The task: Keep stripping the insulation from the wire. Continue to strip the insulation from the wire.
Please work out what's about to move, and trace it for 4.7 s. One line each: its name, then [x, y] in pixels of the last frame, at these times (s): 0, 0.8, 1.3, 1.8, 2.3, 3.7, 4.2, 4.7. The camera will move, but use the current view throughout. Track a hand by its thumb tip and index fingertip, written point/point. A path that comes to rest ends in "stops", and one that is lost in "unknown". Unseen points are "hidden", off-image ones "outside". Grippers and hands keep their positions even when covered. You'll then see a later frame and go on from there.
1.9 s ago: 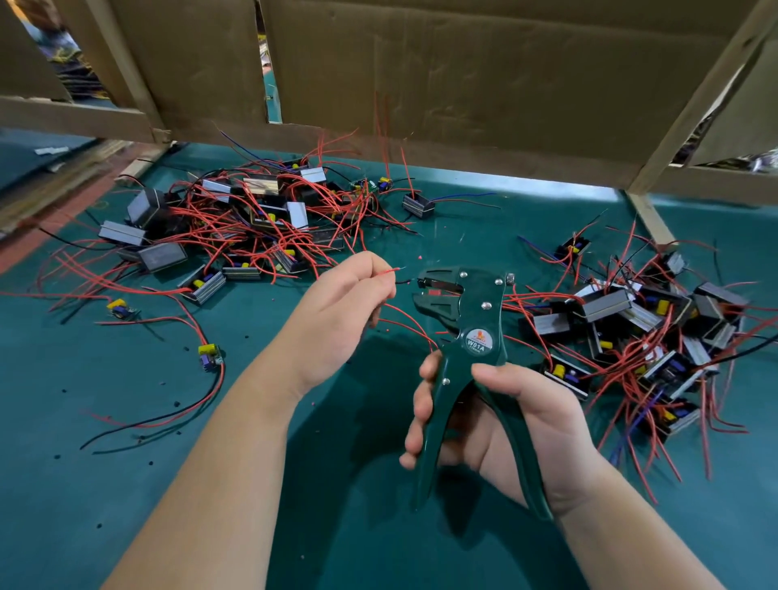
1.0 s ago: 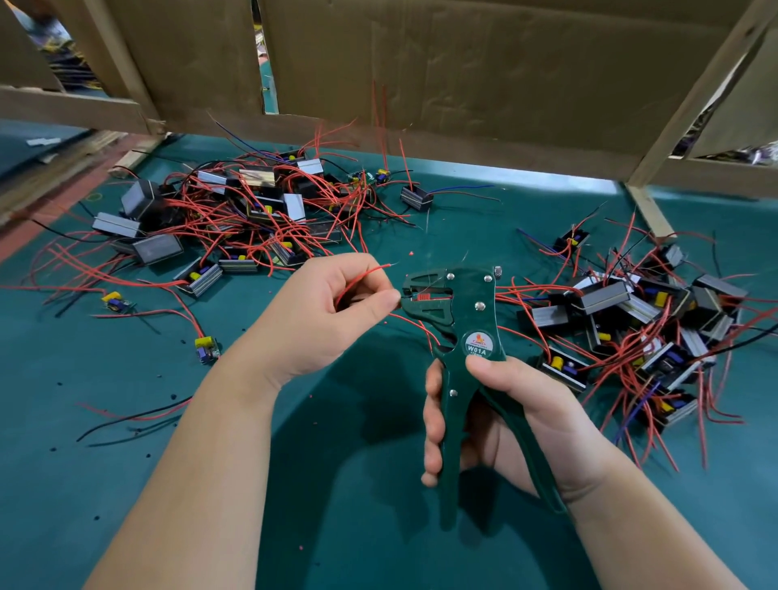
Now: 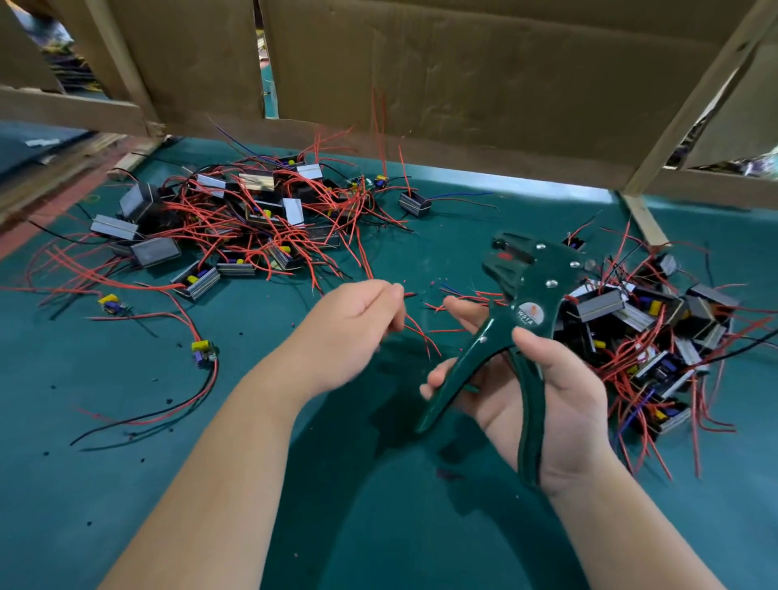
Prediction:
green wire stripper: [523, 326] [518, 320] [556, 302] [491, 330] [570, 312] [544, 312] [545, 313] [538, 313]
gray driver module with red wires: hidden [349, 397] [325, 408] [428, 268] hidden hidden hidden hidden
gray driver module with red and black wires: [236, 269] [236, 269] [236, 269] [236, 269] hidden [358, 283] [286, 278] [366, 279]
open-sided driver module with red wires: [197, 281] [197, 281] [197, 281] [197, 281] hidden [246, 327] [180, 349] [209, 341]
small circuit board with long red and black wires: [203, 353] [203, 353] [203, 353] [203, 353] [203, 353] [203, 353] [159, 379] [157, 379]
left hand: [404, 284]/[398, 332] [415, 363]/[394, 399] [412, 377]/[384, 421] [402, 277]/[414, 266] [181, 270]/[169, 216] [388, 276]/[369, 292] [296, 255]/[272, 289] [417, 277]/[383, 265]
right hand: [506, 340]/[435, 310] [501, 330]/[438, 305] [562, 283]/[494, 277] [479, 369]/[410, 324] [526, 330]/[533, 320] [511, 329]/[499, 287] [516, 328]/[500, 303] [525, 327]/[480, 283]

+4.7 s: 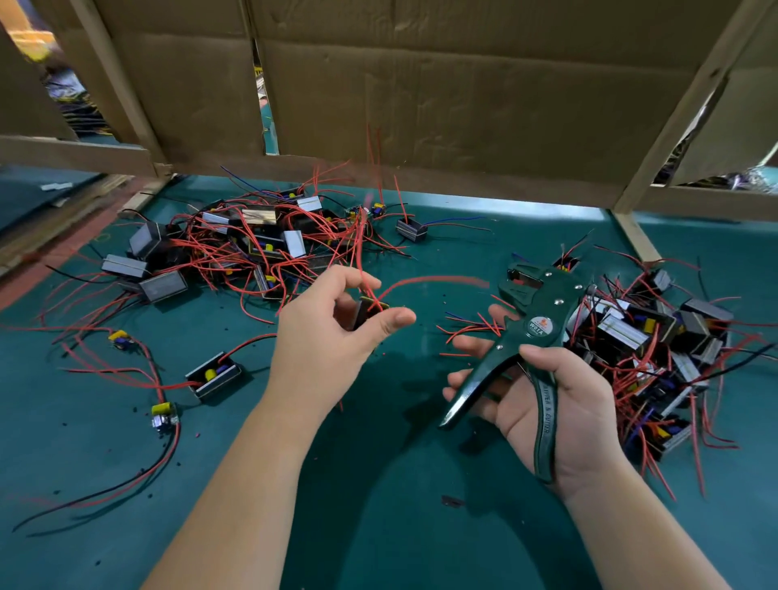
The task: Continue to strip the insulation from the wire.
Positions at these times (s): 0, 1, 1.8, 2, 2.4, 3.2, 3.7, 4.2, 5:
green wire stripper: [534, 337] [524, 343] [510, 341] [498, 345] [513, 344] [601, 322] [489, 370] [487, 374] [487, 382]
gray driver module with red and black wires: [365, 311] [360, 299] [406, 373] [406, 373] [394, 373] [371, 372] hidden hidden hidden
left hand: [414, 307]/[382, 295] [368, 287]/[361, 286] [348, 279]/[297, 261] [373, 295]/[372, 243] [433, 360]/[449, 353] [395, 298]/[410, 326] [412, 322]/[412, 348] [405, 320]/[410, 348] [401, 326]/[407, 354]
right hand: [521, 352]/[477, 308] [518, 361]/[456, 339] [479, 367]/[439, 335] [474, 373]/[427, 337] [491, 367]/[441, 339] [588, 329]/[519, 308] [487, 395]/[425, 404] [470, 397]/[434, 415] [463, 404]/[440, 426]

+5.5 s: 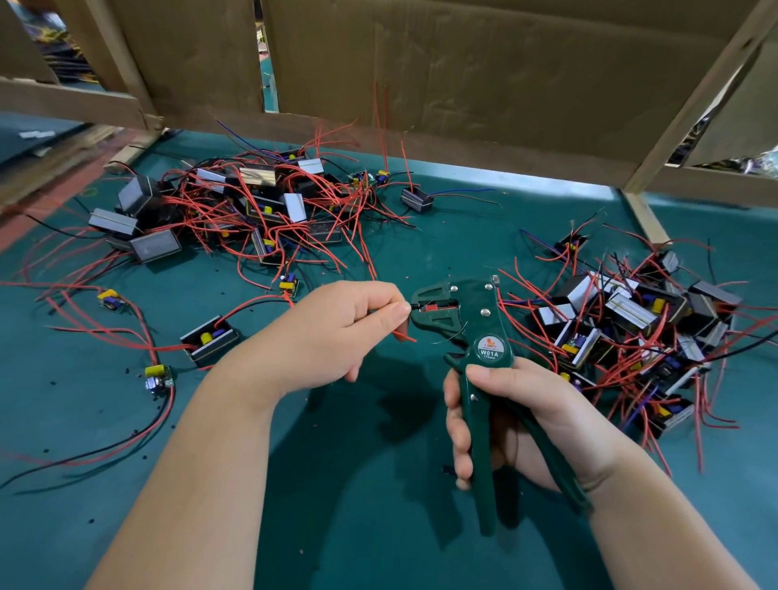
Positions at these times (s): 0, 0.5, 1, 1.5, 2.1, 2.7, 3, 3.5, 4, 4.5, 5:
green wire stripper: [489, 359] [528, 319] [482, 347] [485, 352] [489, 355] [506, 328] [532, 321] [553, 306] [539, 314] [573, 301] [494, 339]
gray driver module with red and black wires: hidden hidden hidden hidden hidden hidden hidden hidden [384, 363] [357, 386] [429, 334]
left hand: [404, 301]/[404, 334] [387, 296]/[384, 329] [396, 281]/[392, 304] [409, 290]/[399, 302] [407, 290]/[398, 305] [398, 287]/[414, 319] [402, 290]/[428, 323] [416, 323]/[424, 362] [419, 285]/[442, 321] [405, 320]/[412, 356] [398, 259]/[413, 277]
right hand: [459, 374]/[443, 403] [508, 311]/[480, 350] [469, 380]/[425, 383] [467, 378]/[425, 391] [471, 385]/[434, 394] [482, 320]/[457, 351] [513, 332]/[456, 316] [532, 319]/[480, 277] [529, 339]/[446, 299] [540, 319]/[504, 268] [491, 372]/[406, 337]

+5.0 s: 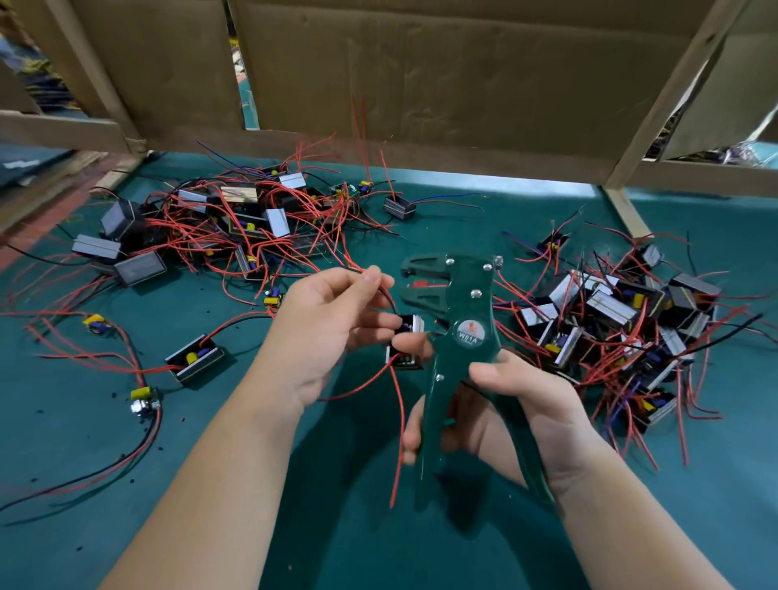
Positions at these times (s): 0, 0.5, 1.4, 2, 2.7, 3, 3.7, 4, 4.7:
green wire stripper: [468, 346] [584, 302] [548, 311] [531, 315] [543, 312] [480, 334] [466, 340] [493, 326] [463, 348]
gray driver module with yellow capacitor: [247, 262] [247, 262] [247, 262] [229, 226] [376, 298] [406, 365] [393, 356] [355, 329] [327, 332]
left hand: [377, 269]/[392, 286] [266, 283]/[241, 243] [299, 276]/[271, 261] [251, 243]/[253, 239] [364, 278]/[345, 259] [426, 333]/[410, 299] [407, 285]/[428, 314] [376, 258]/[401, 282] [365, 247]/[393, 278]
right hand: [463, 379]/[385, 347] [522, 311]/[558, 286] [500, 335]/[501, 324] [487, 338]/[489, 307] [519, 326]/[476, 292] [485, 360]/[406, 342] [443, 374]/[388, 336] [469, 353]/[417, 313] [445, 384]/[397, 372]

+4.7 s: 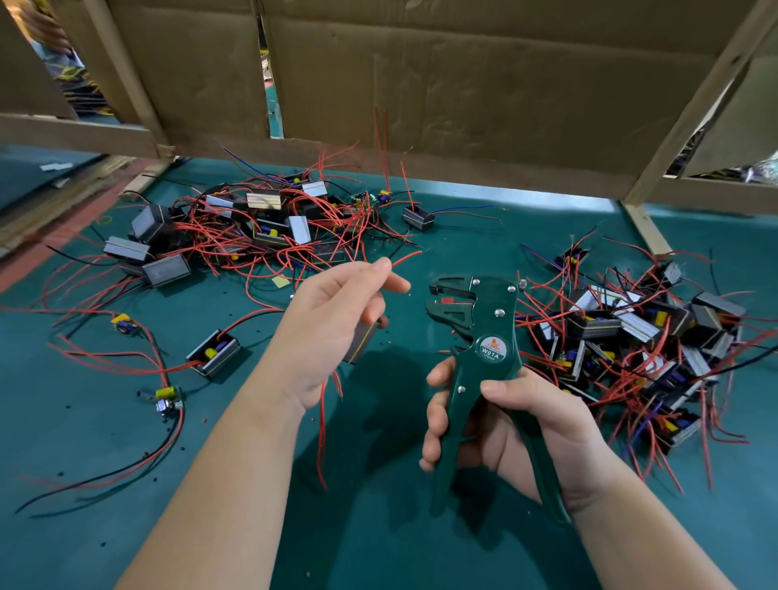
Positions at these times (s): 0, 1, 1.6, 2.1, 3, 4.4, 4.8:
green wire stripper: [489, 360] [497, 366] [491, 359] [537, 336] [486, 368] [532, 340] [511, 346]
gray driver module with yellow capacitor: [360, 341] [366, 356] [371, 346] hidden hidden hidden hidden
left hand: [392, 257]/[418, 288] [431, 298]/[434, 296] [416, 266]/[413, 289] [373, 264]/[389, 294] [429, 287]/[420, 303] [424, 292]/[414, 318] [428, 301]/[420, 324]
right hand: [472, 396]/[420, 382] [489, 358]/[438, 399] [495, 329]/[448, 396] [532, 310]/[490, 354] [477, 373]/[430, 404] [497, 355]/[449, 322] [474, 381]/[434, 350]

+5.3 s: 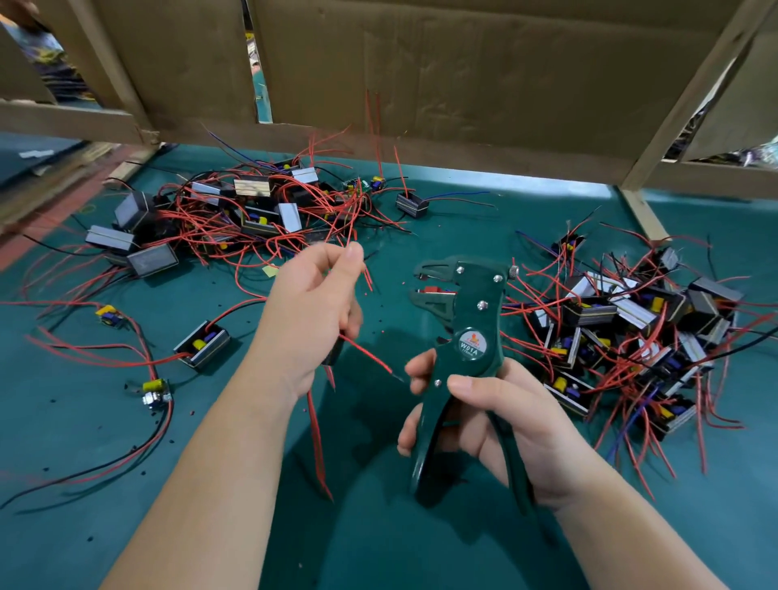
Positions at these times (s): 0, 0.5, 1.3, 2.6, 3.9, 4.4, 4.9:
green wire stripper: [468, 355] [486, 350] [487, 355] [487, 354] [505, 327] [441, 364] [563, 308]
left hand: [350, 242]/[352, 271] [402, 265]/[398, 284] [404, 275]/[418, 278] [404, 277]/[416, 284] [414, 305]/[426, 305] [311, 221]/[382, 231] [333, 297]/[303, 260]
right hand: [441, 388]/[406, 371] [477, 373]/[402, 369] [463, 382]/[420, 384] [469, 357]/[430, 389] [481, 337]/[430, 306] [423, 402]/[372, 364] [520, 328]/[526, 315]

